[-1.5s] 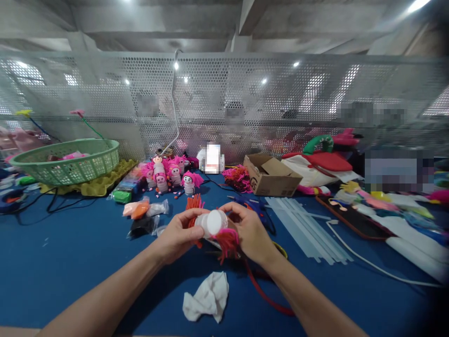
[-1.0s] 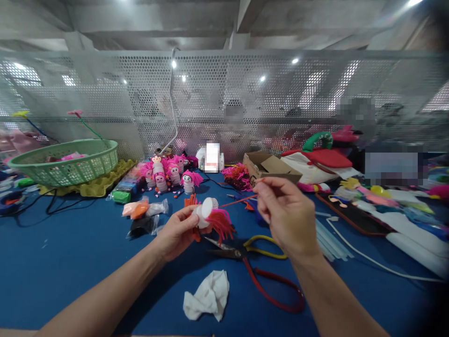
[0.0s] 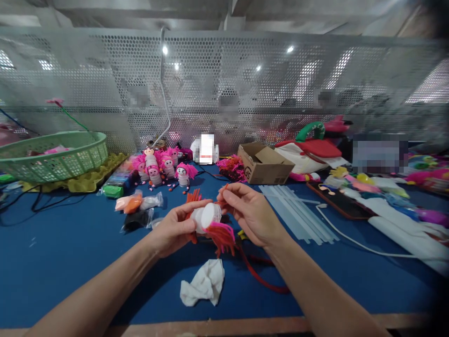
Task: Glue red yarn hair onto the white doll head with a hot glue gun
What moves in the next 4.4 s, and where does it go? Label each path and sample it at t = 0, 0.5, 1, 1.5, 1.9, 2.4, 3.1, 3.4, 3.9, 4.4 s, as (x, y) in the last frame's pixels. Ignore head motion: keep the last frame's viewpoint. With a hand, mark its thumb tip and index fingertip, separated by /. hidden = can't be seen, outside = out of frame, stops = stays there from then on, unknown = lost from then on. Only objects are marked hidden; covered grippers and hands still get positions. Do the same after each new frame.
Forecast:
white doll with red yarn hair: (209, 222) (199, 226) (199, 220) (195, 212) (197, 213) (196, 213) (194, 211) (195, 211) (197, 211) (199, 206)
red yarn strand: (222, 197) (223, 207) (208, 210) (223, 208) (222, 204) (221, 205) (222, 204) (223, 202) (226, 200) (231, 192)
left hand: (196, 223)/(209, 204) (186, 229)/(202, 211) (188, 223)/(201, 207) (187, 212)/(200, 201) (187, 214)/(200, 202) (186, 213)/(200, 200) (185, 211)/(198, 198) (186, 212)/(198, 201) (186, 211)/(198, 199) (188, 208)/(199, 197)
right hand: (221, 193)/(223, 192) (233, 187)/(228, 184) (207, 214)/(204, 212) (219, 201)/(220, 205) (221, 195)/(220, 198) (220, 200)/(219, 196) (222, 200)/(222, 195) (223, 196)/(222, 193) (224, 196)/(223, 188) (229, 190)/(231, 183)

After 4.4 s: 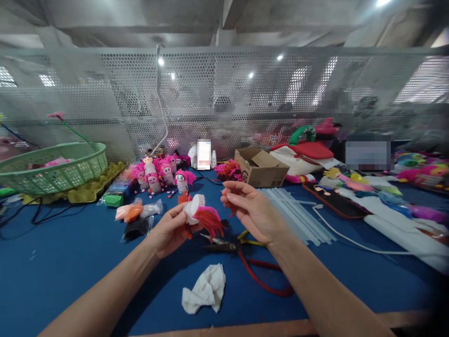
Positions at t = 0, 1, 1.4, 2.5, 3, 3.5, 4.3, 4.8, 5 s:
white doll with red yarn hair: (198, 212) (195, 211) (206, 225) (199, 226) (204, 213) stops
red yarn strand: (228, 197) (215, 202) hidden hidden (217, 202) (215, 206) (214, 209) hidden hidden
left hand: (187, 214)/(198, 203) (184, 215)/(195, 201) (197, 229)/(203, 208) (191, 234)/(199, 214) (195, 218)/(203, 208) stops
right hand: (226, 195)/(227, 188) (216, 193)/(216, 195) (205, 212)/(206, 213) (205, 222)/(201, 219) (223, 199)/(219, 203) (219, 204)/(217, 210) (218, 208)/(216, 211) (218, 208)/(213, 211) (218, 209)/(211, 207)

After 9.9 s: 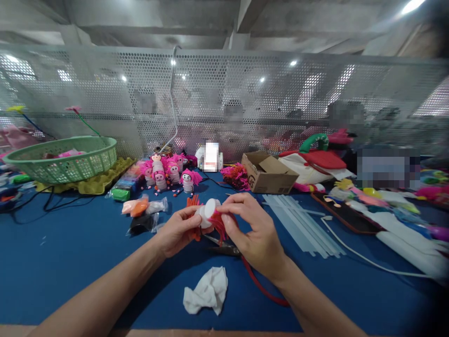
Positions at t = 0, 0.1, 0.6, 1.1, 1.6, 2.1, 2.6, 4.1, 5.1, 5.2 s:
white doll with red yarn hair: (209, 215) (209, 215) (209, 215) (209, 215) (209, 215) (208, 215) (209, 215) (208, 215) (217, 250) (221, 253)
left hand: (202, 217)/(209, 210) (202, 217)/(209, 209) (201, 217)/(209, 209) (202, 217)/(209, 209) (202, 217)/(209, 209) (201, 217)/(209, 209) (201, 217)/(209, 210) (201, 217)/(207, 207) (207, 257)/(219, 232) (208, 261)/(221, 235)
right hand: (227, 216)/(217, 212) (228, 215)/(218, 211) (228, 215)/(219, 210) (227, 214)/(219, 213) (226, 215)/(216, 211) (227, 215)/(219, 214) (225, 216)/(216, 212) (224, 216)/(219, 217) (215, 205)/(214, 209) (211, 208)/(210, 210)

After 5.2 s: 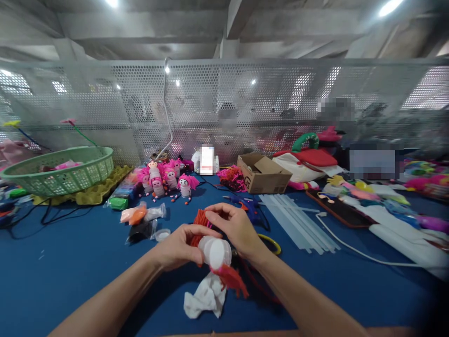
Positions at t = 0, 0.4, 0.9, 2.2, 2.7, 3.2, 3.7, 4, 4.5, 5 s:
white doll with red yarn hair: (218, 256) (215, 247) (210, 229) (208, 225) stops
red yarn strand: hidden (212, 214) (234, 197) (216, 219) (216, 220) hidden hidden hidden hidden hidden
left hand: (206, 265)/(217, 238) (205, 253)/(216, 230) (199, 231)/(210, 219) (201, 228)/(211, 218) stops
right hand: (207, 212)/(206, 215) (218, 202)/(221, 209) (240, 189)/(238, 189) (224, 217)/(217, 219) (223, 219)/(218, 221) (224, 218)/(217, 219) (225, 220)/(215, 221) (227, 220)/(213, 216) stops

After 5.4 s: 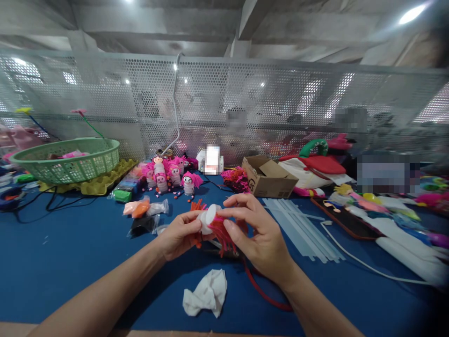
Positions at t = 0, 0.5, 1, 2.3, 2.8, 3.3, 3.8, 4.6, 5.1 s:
white doll with red yarn hair: (210, 222) (210, 222) (209, 220) (210, 221) (202, 210) (196, 207) (200, 208) stops
blue hot glue gun: hidden hidden hidden hidden (253, 205) (250, 203) (262, 186) (260, 207) (260, 208)
left hand: (203, 223)/(214, 215) (203, 223)/(213, 215) (201, 221)/(213, 213) (201, 224)/(212, 211) (193, 208)/(201, 203) (189, 201)/(195, 199) (191, 204)/(198, 205) (192, 205)/(203, 203) (191, 204)/(202, 202)
right hand: (230, 222)/(217, 215) (230, 222)/(218, 213) (230, 222)/(216, 216) (229, 219)/(226, 216) (256, 190)/(256, 191) (249, 203)/(251, 202) (251, 197)/(251, 200) (245, 219)/(243, 221) (245, 219)/(238, 214)

